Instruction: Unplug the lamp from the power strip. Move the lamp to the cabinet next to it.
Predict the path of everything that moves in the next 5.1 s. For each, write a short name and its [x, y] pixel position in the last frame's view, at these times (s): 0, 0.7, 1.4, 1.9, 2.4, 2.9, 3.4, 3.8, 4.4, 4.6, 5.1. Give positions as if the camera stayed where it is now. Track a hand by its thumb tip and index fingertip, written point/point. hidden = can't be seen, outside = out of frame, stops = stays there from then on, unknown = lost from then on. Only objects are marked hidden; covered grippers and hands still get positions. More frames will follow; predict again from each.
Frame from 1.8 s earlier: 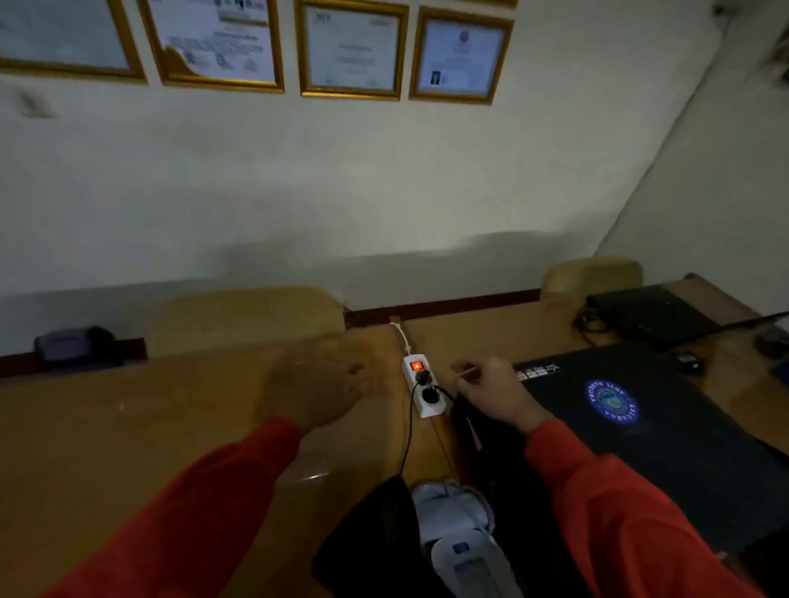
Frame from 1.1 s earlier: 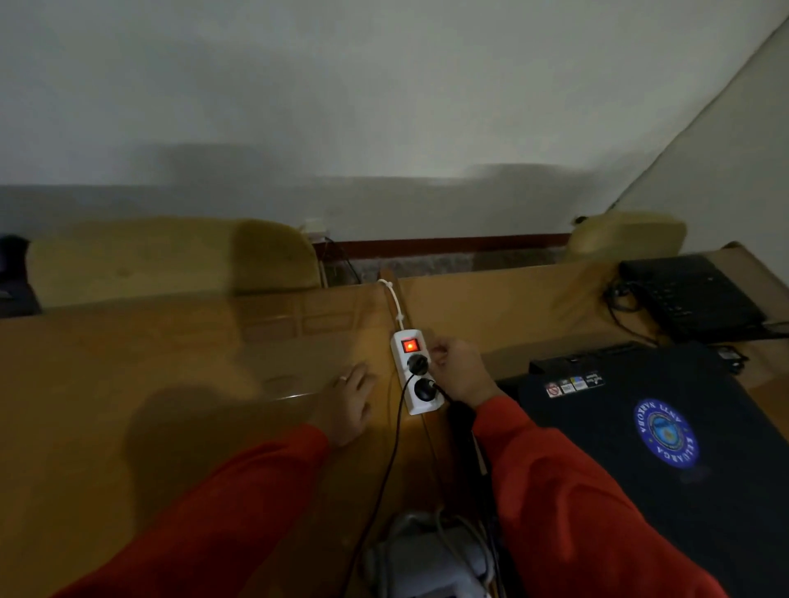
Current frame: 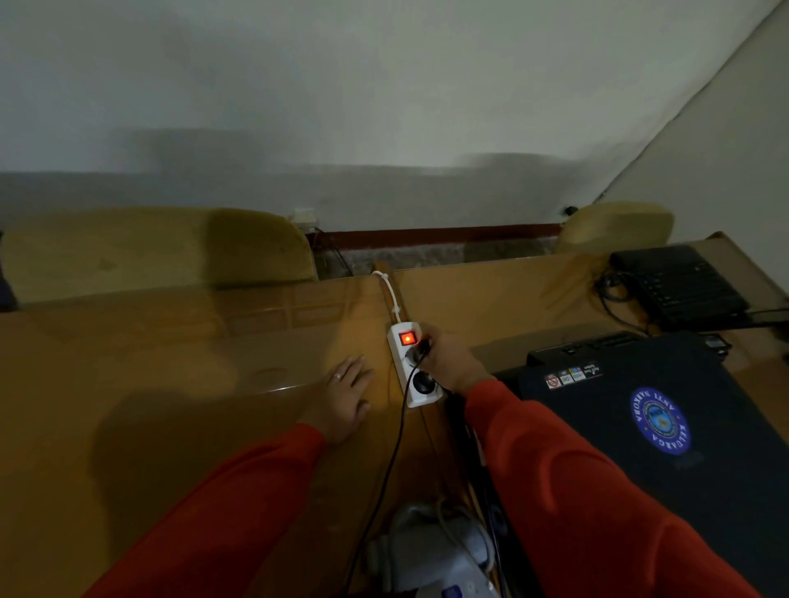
black lamp plug: [420, 351] [420, 358] [499, 469] outside outside outside outside hidden hidden hidden hidden
left hand: [366, 401]/[371, 367] [394, 376]/[404, 377] unknown
right hand: [417, 354]/[419, 337] [430, 380]/[426, 356] [502, 469]/[493, 453] outside/[522, 580] outside outside outside unknown

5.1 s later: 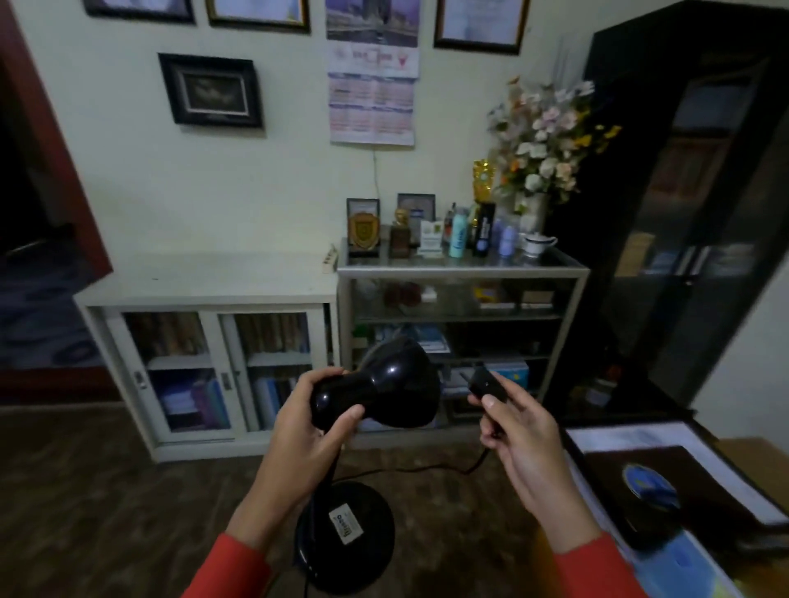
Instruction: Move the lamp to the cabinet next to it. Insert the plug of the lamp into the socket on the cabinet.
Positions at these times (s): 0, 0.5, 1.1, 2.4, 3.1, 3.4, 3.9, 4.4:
black desk lamp: [354, 438] [274, 325] [226, 253] [269, 221] [269, 223] [270, 225] [280, 240] [276, 241]
black lamp plug: [486, 385] [359, 287] [294, 233] [307, 214] [312, 225] [311, 231] [315, 242] [326, 245]
left hand: [360, 411]/[349, 372] [279, 307]/[269, 283] [230, 237]/[222, 219] [270, 209]/[269, 200] [267, 213]/[269, 204] [257, 222]/[260, 214] [270, 266]/[271, 258] [305, 280]/[305, 271]
right hand: [481, 401]/[482, 372] [361, 300]/[361, 281] [298, 243]/[298, 230] [311, 224]/[308, 214] [313, 231]/[316, 225] [313, 239]/[314, 231] [318, 250]/[317, 241] [329, 251]/[329, 244]

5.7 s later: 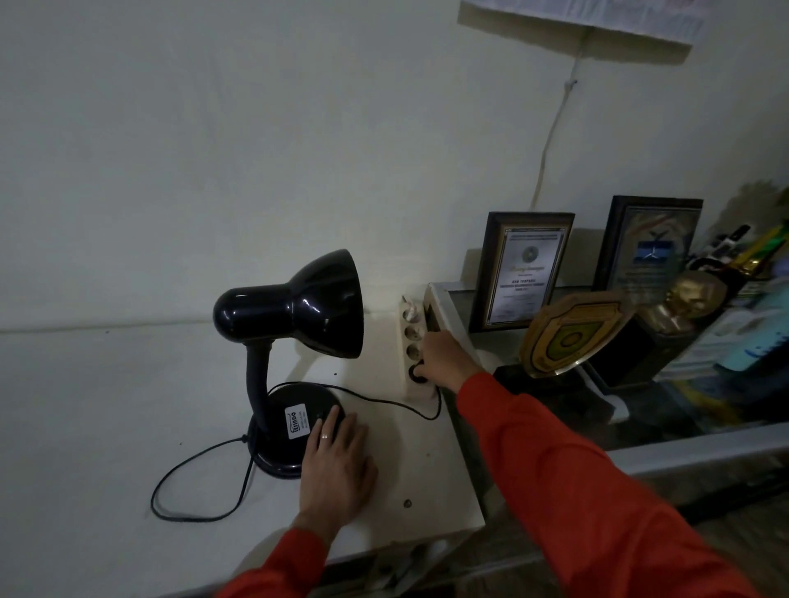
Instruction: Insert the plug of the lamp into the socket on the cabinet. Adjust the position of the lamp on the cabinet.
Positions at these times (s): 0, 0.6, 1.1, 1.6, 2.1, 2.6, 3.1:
black desk lamp: [284, 358] [284, 358] [291, 357] [315, 364] [322, 386] [325, 395] [329, 394]
left hand: [369, 463]/[359, 439] [352, 469]/[362, 454] [290, 437]/[266, 397] [281, 440]/[289, 395] [276, 453]/[307, 415] [273, 459]/[308, 427] [278, 457]/[306, 425]
right hand: [419, 367]/[426, 361] [416, 367]/[422, 366] [301, 455]/[324, 399] [284, 470]/[330, 415] [274, 487]/[336, 445] [275, 493]/[336, 451] [274, 496]/[344, 453]

